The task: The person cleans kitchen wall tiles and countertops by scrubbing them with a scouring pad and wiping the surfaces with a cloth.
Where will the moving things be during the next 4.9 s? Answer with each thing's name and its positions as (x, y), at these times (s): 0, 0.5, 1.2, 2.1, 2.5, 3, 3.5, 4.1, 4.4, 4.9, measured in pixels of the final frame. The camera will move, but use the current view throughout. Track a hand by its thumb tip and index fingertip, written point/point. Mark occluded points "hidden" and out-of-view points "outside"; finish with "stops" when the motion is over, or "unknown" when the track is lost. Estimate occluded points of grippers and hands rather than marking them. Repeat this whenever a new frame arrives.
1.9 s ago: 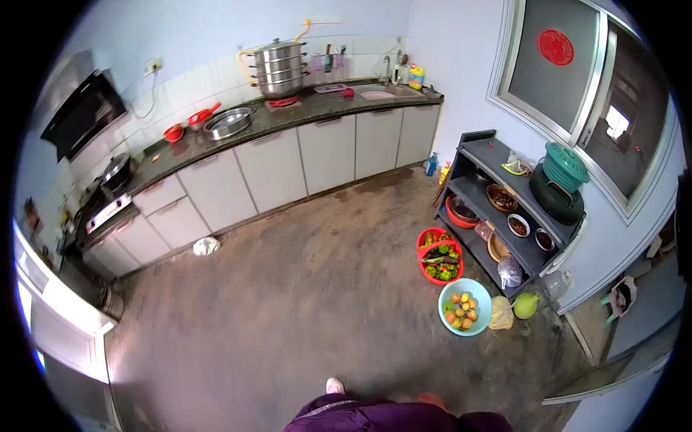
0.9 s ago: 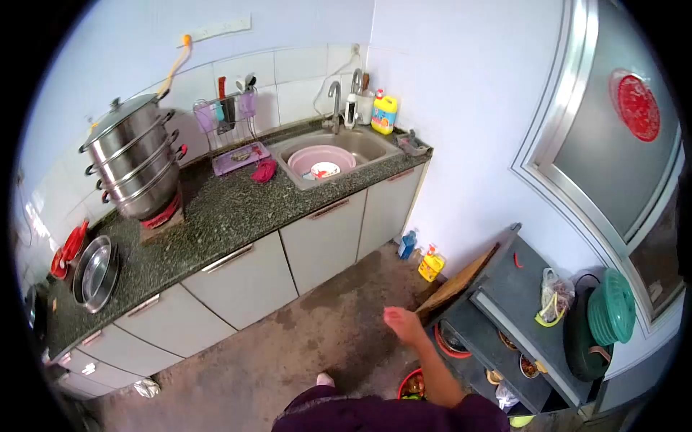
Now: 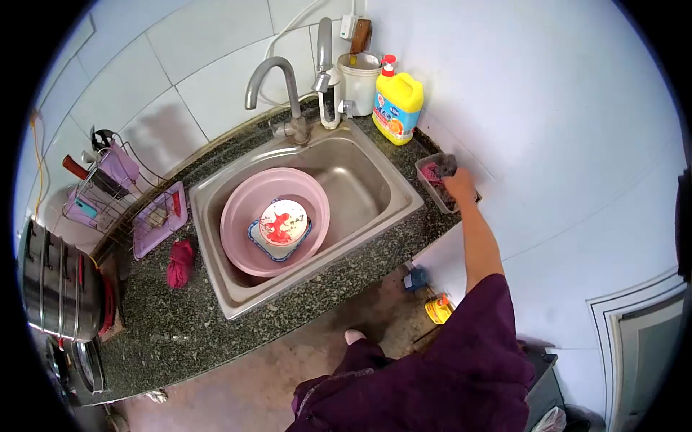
gray metal scouring pad: (447, 166) (455, 127) outside hidden hidden hidden hidden hidden hidden hidden
left hand: (269, 394)/(271, 394) (303, 430)/(305, 431) outside outside outside outside unknown
right hand: (443, 172)/(457, 167) (421, 145)/(422, 133) outside unknown

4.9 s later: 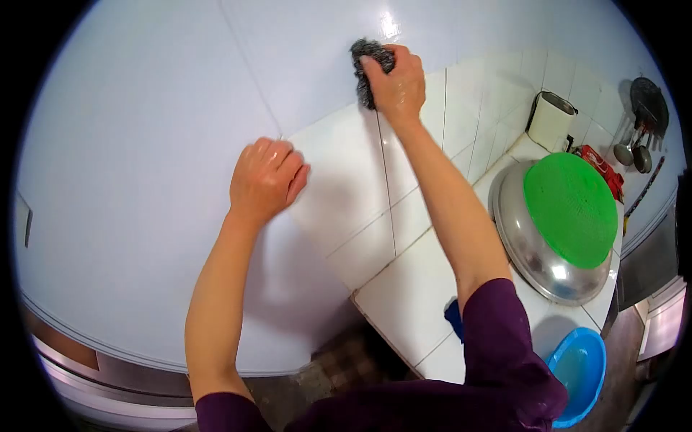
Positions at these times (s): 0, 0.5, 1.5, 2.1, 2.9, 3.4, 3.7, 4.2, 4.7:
gray metal scouring pad: (371, 70) (365, 62) (336, 47) (319, 46) (400, 58) (379, 51) (369, 46) (365, 69) (342, 66)
left hand: (299, 163)/(297, 160) (304, 171)/(302, 161) (310, 172)/(303, 162) (306, 175)/(302, 163) (313, 175)/(302, 165) unknown
right hand: (371, 60)/(389, 53) (369, 55)/(388, 48) (353, 42)/(371, 37) (318, 64)/(330, 54) (387, 52)/(404, 51) (376, 55)/(392, 48) (373, 56)/(385, 46) (373, 67)/(382, 59) (357, 62)/(371, 55)

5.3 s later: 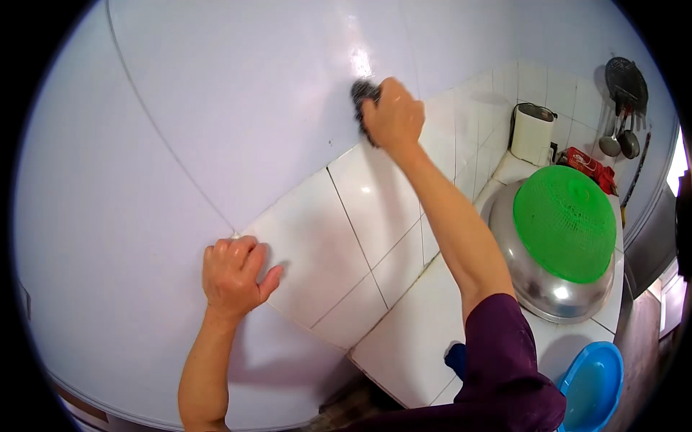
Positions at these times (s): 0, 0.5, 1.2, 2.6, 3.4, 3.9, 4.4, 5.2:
gray metal scouring pad: (365, 106) (334, 103) (386, 106) (411, 343) stops
dark blue cloth: (456, 360) (456, 360) (456, 360) (487, 380) (364, 65) (284, 294) (397, 41) (287, 24)
left hand: (277, 263)/(262, 252) (279, 263)/(262, 253) (277, 260)/(264, 248) (225, 288)/(222, 273) (266, 293)/(241, 266) (227, 321)/(191, 263) (241, 310)/(205, 257) (254, 305)/(217, 254)
right hand: (357, 110)/(374, 104) (328, 118)/(342, 113) (388, 107)/(400, 104) (433, 362)/(447, 350) (338, 77)/(372, 57) (300, 300)/(279, 304) (375, 48)/(382, 27) (316, 26)/(287, 7)

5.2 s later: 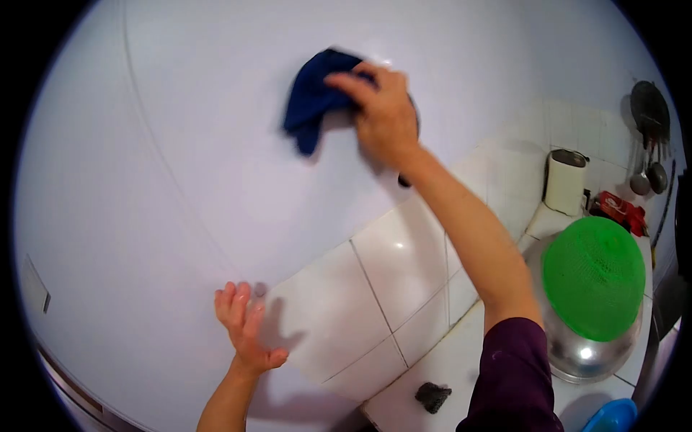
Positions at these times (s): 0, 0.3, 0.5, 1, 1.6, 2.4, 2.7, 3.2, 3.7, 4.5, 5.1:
gray metal scouring pad: (432, 396) (432, 396) (432, 396) (432, 396) (432, 396) (441, 404) (430, 415) (304, 361) (315, 374) (285, 339) (356, 302)
dark blue cloth: (333, 95) (181, 134) (157, 328) (141, 329) (318, 371) (475, 416) stops
left hand: (286, 350)/(259, 302) (288, 362)/(268, 308) (289, 404)/(277, 359) outside outside (297, 428)/(299, 416) (244, 310)/(262, 297) (279, 291)/(295, 260) (274, 284)/(289, 253) stops
right hand: (361, 95)/(333, 76) (243, 96)/(228, 73) (216, 291)/(188, 295) (202, 309)/(169, 305) (329, 379)/(326, 368) (435, 401)/(441, 389) (429, 418)/(432, 406) (310, 356)/(316, 357) (314, 366)/(320, 369) (291, 327)/(296, 330) (357, 293)/(363, 296)

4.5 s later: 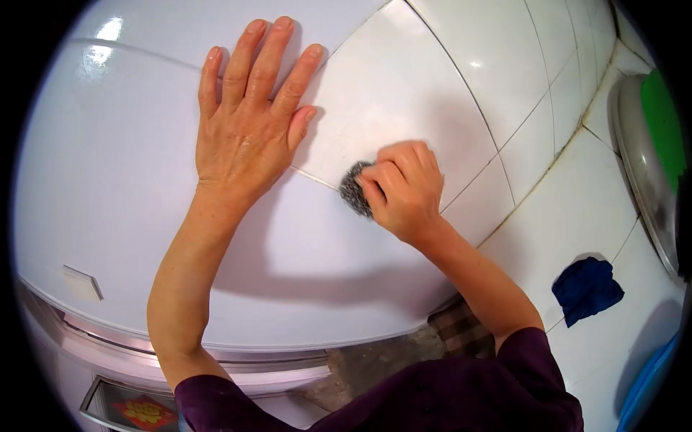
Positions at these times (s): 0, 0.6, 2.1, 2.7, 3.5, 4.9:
gray metal scouring pad: (358, 188) (448, 112) (497, 160) (423, 240) (472, 211) (482, 205)
right hand: (363, 168)/(371, 170) (447, 98)/(457, 99) (506, 155)/(512, 156) (438, 232)/(444, 232) (479, 208)/(484, 207) (464, 216)/(484, 206)

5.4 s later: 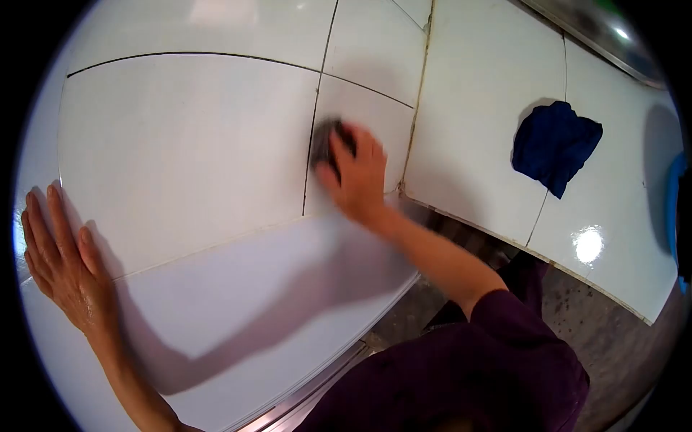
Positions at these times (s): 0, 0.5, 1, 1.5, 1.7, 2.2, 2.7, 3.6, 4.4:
gray metal scouring pad: (329, 146) (330, 215) (390, 199) (403, 150) (397, 183) (407, 144) (396, 159) (391, 130) (368, 128)
right hand: (320, 168)/(331, 138) (332, 232)/(336, 208) (388, 198)/(395, 189) (398, 158)/(404, 159) (396, 179)/(402, 178) (408, 145)/(411, 146) (399, 153)/(405, 152) (384, 144)/(389, 129) (368, 153)/(367, 131)

